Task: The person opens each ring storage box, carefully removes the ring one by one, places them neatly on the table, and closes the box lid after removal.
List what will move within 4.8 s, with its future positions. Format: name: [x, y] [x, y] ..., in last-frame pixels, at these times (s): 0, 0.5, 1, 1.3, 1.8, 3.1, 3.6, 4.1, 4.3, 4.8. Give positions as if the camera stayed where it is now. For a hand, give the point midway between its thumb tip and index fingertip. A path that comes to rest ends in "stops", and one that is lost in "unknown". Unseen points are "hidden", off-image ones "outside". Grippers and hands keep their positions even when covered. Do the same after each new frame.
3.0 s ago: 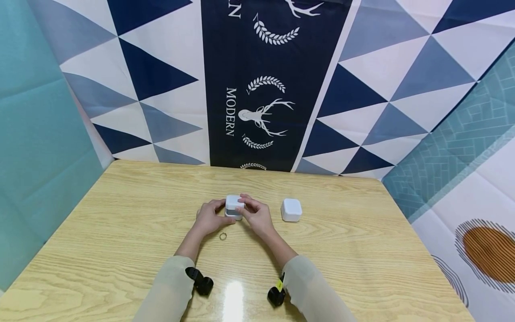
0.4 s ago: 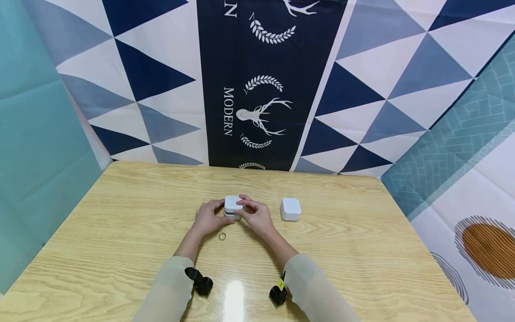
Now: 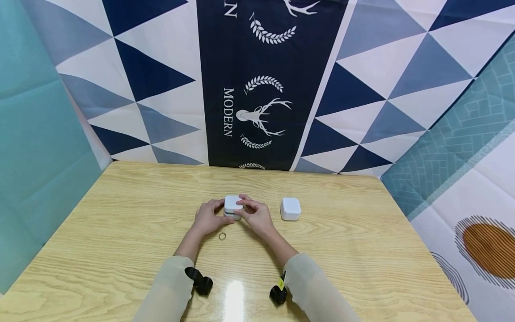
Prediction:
right hand: [244, 207] [244, 209] [244, 210] [245, 210] [245, 209] [247, 207] [252, 207] [258, 206] [259, 204] [264, 202]

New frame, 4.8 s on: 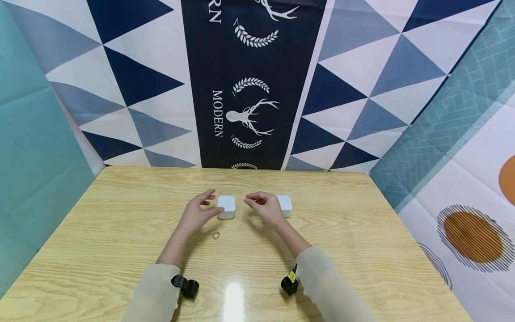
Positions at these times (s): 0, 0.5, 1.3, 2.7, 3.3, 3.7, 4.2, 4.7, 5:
left hand: [227, 199] [236, 196] [246, 196] [275, 202] [281, 205] stops
right hand: [254, 199] [258, 196] [266, 193] [291, 193] [295, 196] [298, 199] [298, 203] stops

